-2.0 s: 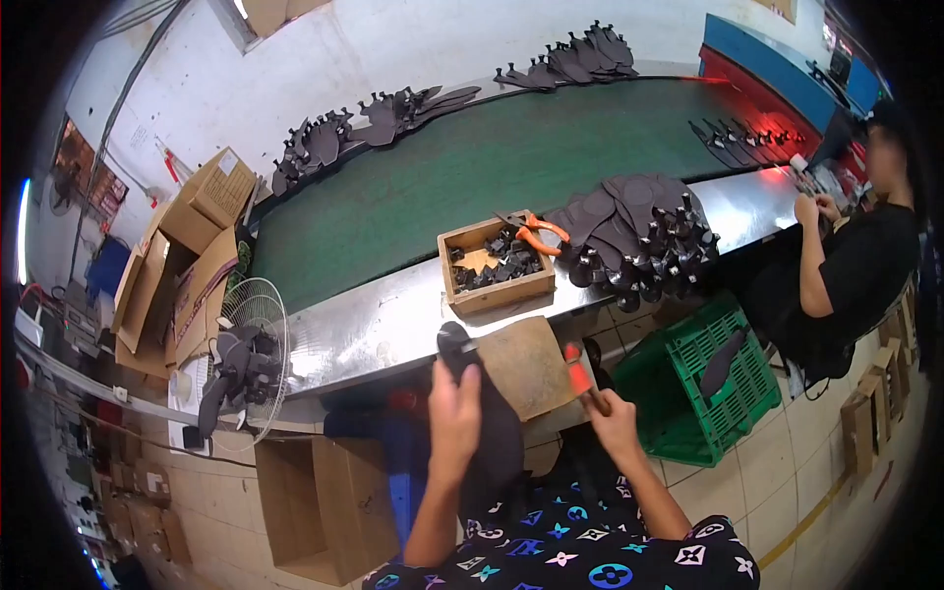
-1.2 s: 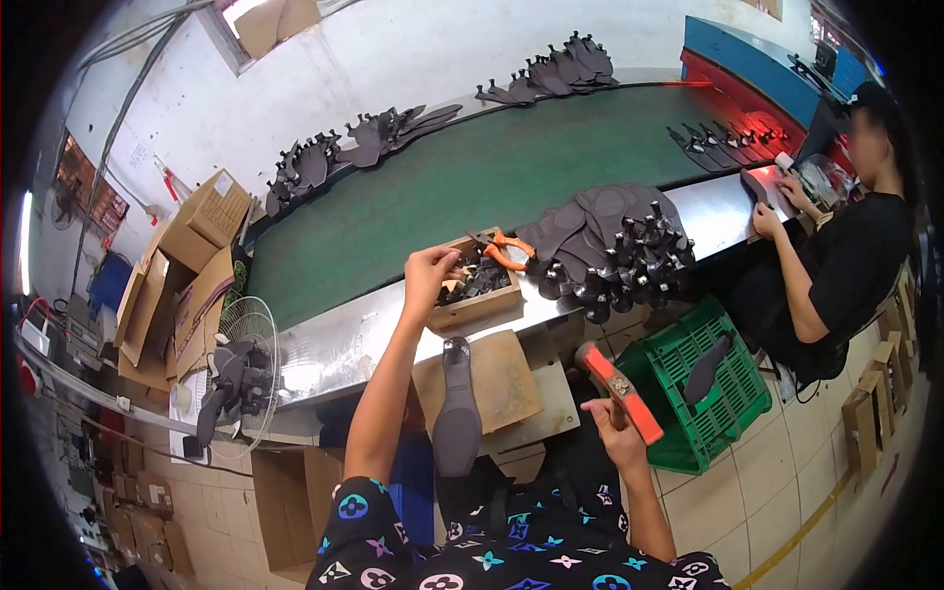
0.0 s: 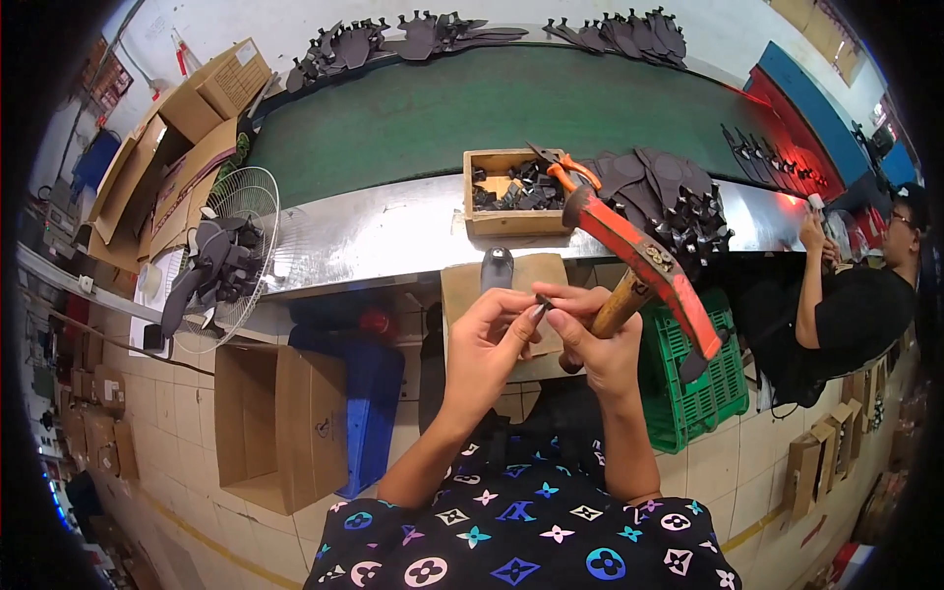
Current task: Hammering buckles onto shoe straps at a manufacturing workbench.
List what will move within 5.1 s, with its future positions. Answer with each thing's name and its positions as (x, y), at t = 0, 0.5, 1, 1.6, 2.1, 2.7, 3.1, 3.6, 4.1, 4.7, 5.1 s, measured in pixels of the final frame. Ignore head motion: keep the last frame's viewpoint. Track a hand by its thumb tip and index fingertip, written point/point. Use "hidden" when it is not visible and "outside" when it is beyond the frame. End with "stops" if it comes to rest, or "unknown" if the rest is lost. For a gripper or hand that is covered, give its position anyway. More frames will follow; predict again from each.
red-headed hammer with wooden handle: (631, 289) (580, 231) (540, 233) (518, 256) (561, 294) (612, 279) (653, 299) (561, 279) (536, 322) stops
dark gray heeled shoe sole: (499, 327) (490, 336) (519, 348) (522, 350) (521, 349) (520, 346) (518, 347) (537, 405) (545, 454) (527, 401) (219, 258)
small black heel tip with pin: (543, 304) (530, 274) (510, 270) (511, 271) (512, 272) (509, 276) (509, 276) (523, 332) (558, 399) hidden hidden
left hand: (536, 314)/(536, 304) (511, 268)/(503, 255) (517, 283)/(509, 266) (510, 282)/(506, 260) (507, 283)/(513, 266) (516, 299)/(485, 238) (512, 302)/(474, 235) (525, 357)/(529, 347) (557, 424)/(577, 439) (501, 348)/(521, 363) (186, 291)/(158, 308)
right hand: (554, 317)/(557, 303) (541, 277)/(540, 264) (525, 269)/(522, 259) (522, 272)/(522, 260) (560, 318)/(568, 303) (597, 312)/(604, 290) (598, 333)/(606, 283) (573, 298)/(575, 267) (576, 382)/(529, 403) (552, 358)/(530, 330) (694, 189)/(706, 186)

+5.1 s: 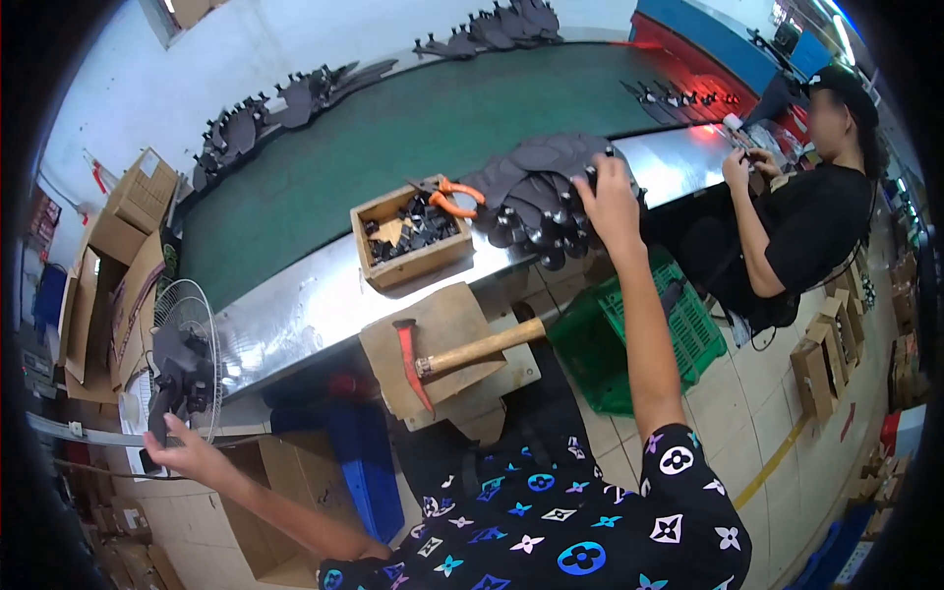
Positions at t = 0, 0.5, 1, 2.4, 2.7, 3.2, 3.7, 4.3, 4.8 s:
red-headed hammer with wooden handle: (457, 355) (500, 358) (529, 360) (549, 285) (537, 286) (533, 273) (435, 285) (406, 316) (442, 329)
dark gray heeled shoe sole: hidden (401, 307) (428, 372) (445, 375) (445, 375) (445, 375) (457, 378) stops
small black heel tip with pin: hidden hidden hidden (451, 319) (460, 329) (461, 313) (423, 312) hidden hidden
left hand: (160, 414)/(143, 433) (435, 322)/(383, 277) (418, 327)/(379, 309) (436, 336)/(429, 337) (442, 347)/(431, 347) (439, 337)/(423, 335) (422, 327)/(415, 308) (423, 328)/(410, 323) (421, 334)/(422, 317)
right hand: (585, 169)/(599, 161) (437, 289)/(408, 283) (520, 379)/(537, 370) (461, 334)/(459, 315) (475, 340)/(463, 321) (463, 330)/(468, 313) (430, 317)/(431, 302) (427, 330)/(421, 310) (466, 363)/(462, 335)

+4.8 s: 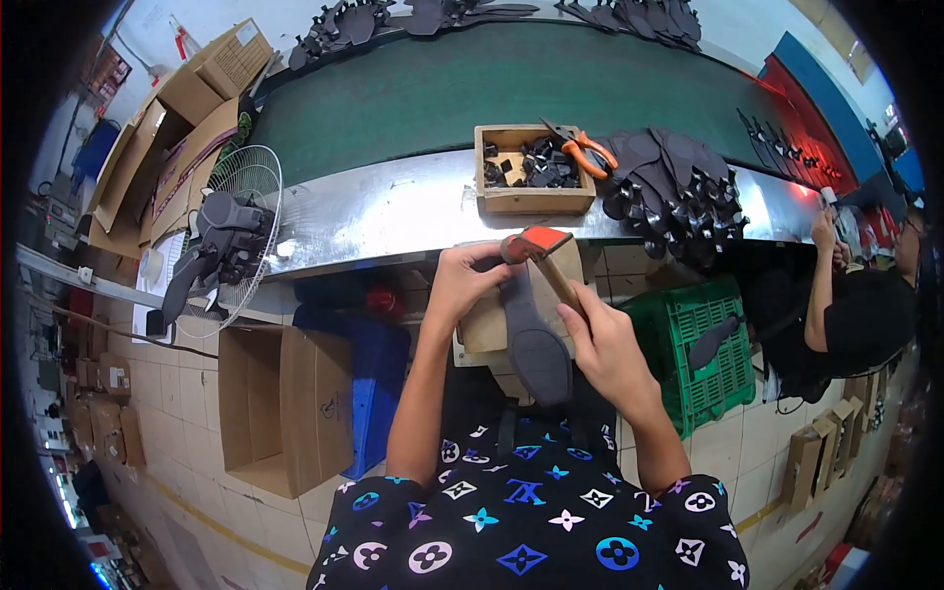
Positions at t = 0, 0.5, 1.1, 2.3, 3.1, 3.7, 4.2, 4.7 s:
red-headed hammer with wooden handle: (552, 271) (626, 283) (550, 265) (540, 295) (561, 310) (576, 276) (601, 259) (595, 244)
dark gray heeled shoe sole: (531, 327) (529, 324) (546, 418) (565, 489) (514, 378) (484, 310) (505, 309) (515, 320)
small black heel tip with pin: hidden (508, 254) (553, 336) (584, 416) (468, 309) (434, 245) hidden hidden
left hand: (510, 270)/(516, 254) (518, 290)/(478, 219) (549, 360)/(532, 364) (571, 437)/(590, 447) (496, 323)/(501, 303) (437, 250)/(454, 254) (454, 247)/(468, 259) (458, 257)/(476, 266)
right hand: (563, 314)/(567, 284) (600, 318)/(605, 284) (575, 300)/(574, 264) (595, 429)/(558, 406) (579, 347)/(599, 302) (570, 311)/(582, 301) (582, 292)/(584, 290) (584, 287)/(594, 282)

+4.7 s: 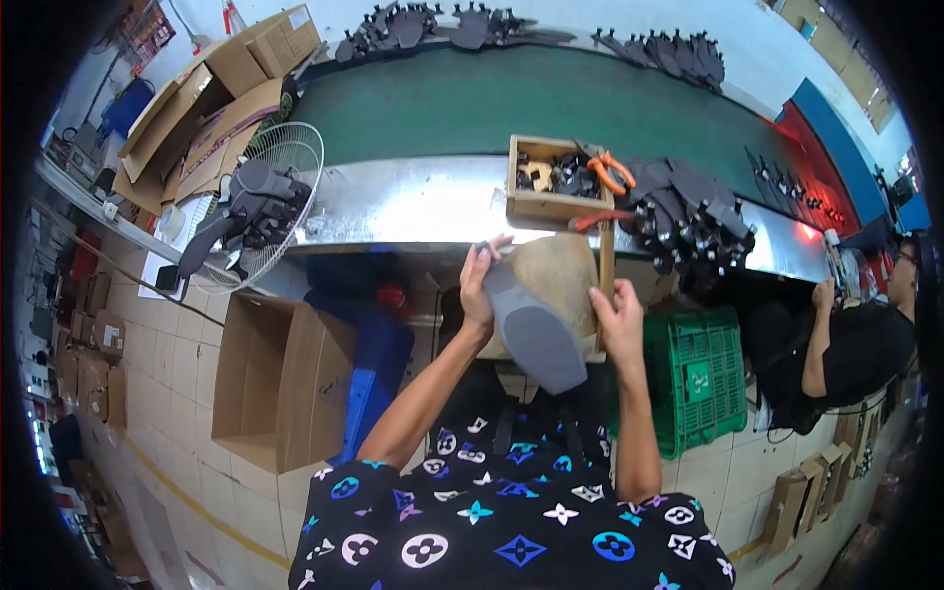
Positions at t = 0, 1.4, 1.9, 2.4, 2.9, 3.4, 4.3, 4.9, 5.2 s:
red-headed hammer with wooden handle: (606, 254) (675, 317) (778, 370) (651, 259) (565, 326) (565, 326) (565, 326) (610, 337) (637, 366)
dark gray heeled shoe sole: (525, 317) (544, 306) (560, 324) (557, 346) (556, 446) (402, 276) (225, 221) stops
dark gray heeled shoe sole: hidden hidden hidden hidden hidden hidden (589, 220) (496, 391) (510, 397)
small black heel tip with pin: hidden (540, 247) (546, 255) (561, 282) (576, 378) hidden hidden hidden hidden
left hand: (481, 251)/(496, 261) (541, 261)/(534, 251) (548, 285)/(536, 243) (552, 295)/(554, 284) (568, 407)/(568, 408) (311, 228)/(316, 239) (596, 271)/(580, 192) (464, 344)/(447, 330) (502, 410)/(502, 371)
right hand: (592, 294)/(602, 290) (651, 336)/(651, 322) (709, 372)/(707, 327) (636, 291)/(644, 265) (580, 364)/(565, 348) (635, 295)/(615, 287) (596, 289)/(595, 246) (599, 342)/(619, 318) (620, 363)/(630, 352)

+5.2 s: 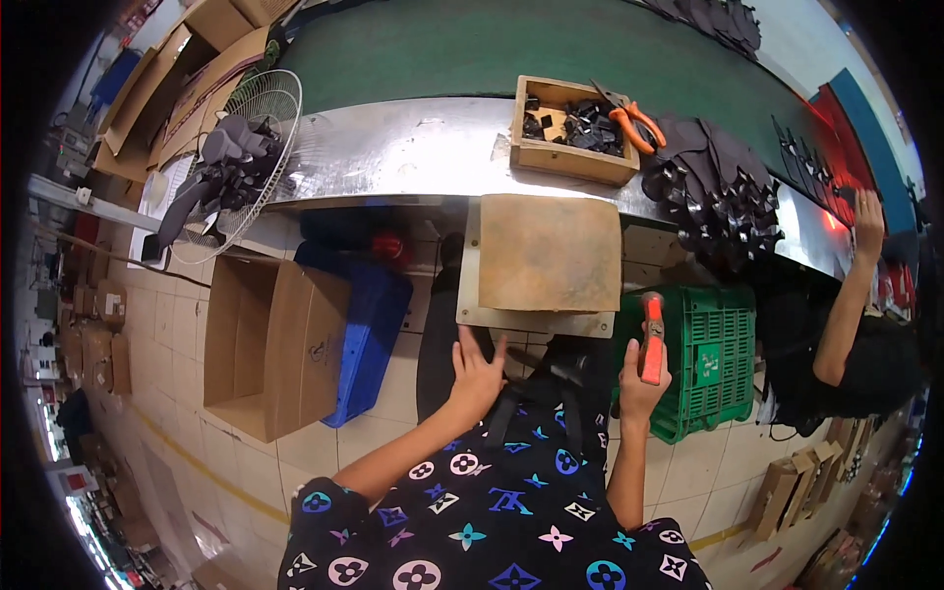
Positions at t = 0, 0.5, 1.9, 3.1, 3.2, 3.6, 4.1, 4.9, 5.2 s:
red-headed hammer with wooden handle: (651, 348) (653, 382) (619, 367) (731, 340) (733, 343) (725, 332) (720, 335) (675, 400) (673, 362)
dark gray heeled shoe sole: (509, 364) hidden hidden hidden hidden hidden (682, 315) (596, 290) (586, 294)
left hand: (500, 377)/(503, 336) (529, 345)/(533, 335) unknown
right hand: (632, 343)/(645, 332) (643, 376)/(649, 365) (620, 363)/(613, 375) (734, 337)/(723, 334) (735, 338)/(725, 336) (732, 326)/(718, 322) (730, 323)/(718, 321) (674, 388)/(663, 393) (658, 352)/(653, 350)

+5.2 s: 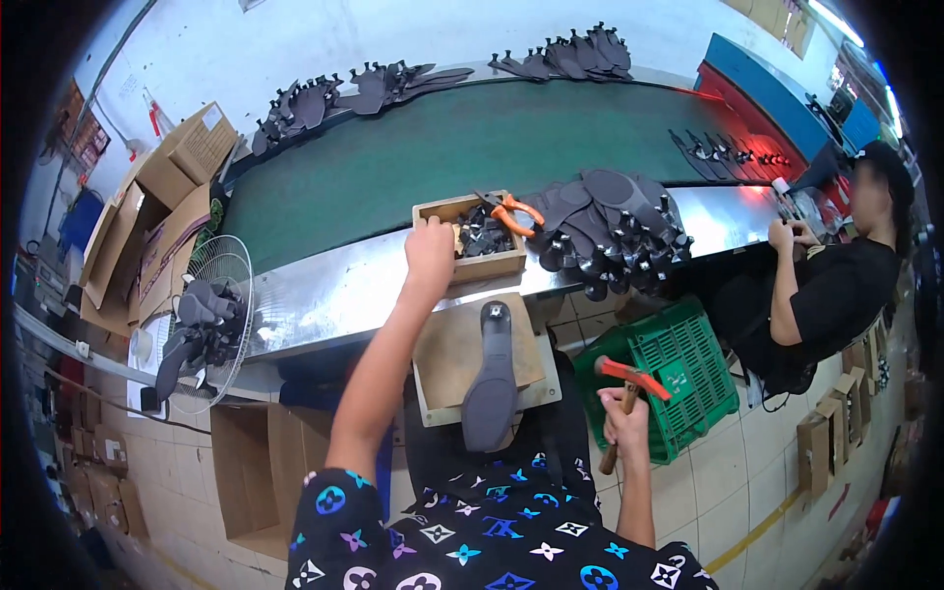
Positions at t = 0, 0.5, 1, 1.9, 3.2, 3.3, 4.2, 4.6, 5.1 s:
red-headed hammer with wooden handle: (627, 398) (637, 344) (585, 326) (522, 295) (550, 349) (528, 341) (507, 357) stops
dark gray heeled shoe sole: (493, 376) (493, 376) (493, 376) (498, 380) (503, 381) (503, 382) (513, 483) (501, 497) (214, 317)
small black heel tip with pin: hidden (482, 221) (517, 344) (493, 305) (497, 312) (497, 315) (507, 423) (508, 438) hidden
left hand: (448, 240)/(446, 238) (478, 235)/(479, 229) (501, 351)/(507, 337) (494, 322)/(486, 304) (495, 337)/(462, 271) (496, 335)/(460, 268) (502, 448)/(508, 452) (503, 456)/(533, 471) (176, 357)/(178, 349)
right hand: (608, 396)/(604, 396) (598, 350)/(594, 336) (533, 337)/(528, 316) (503, 312)/(503, 292) (532, 362)/(537, 334) (522, 359)/(526, 336) (507, 361)/(494, 336) (514, 427)/(482, 446) (574, 309)/(577, 291)

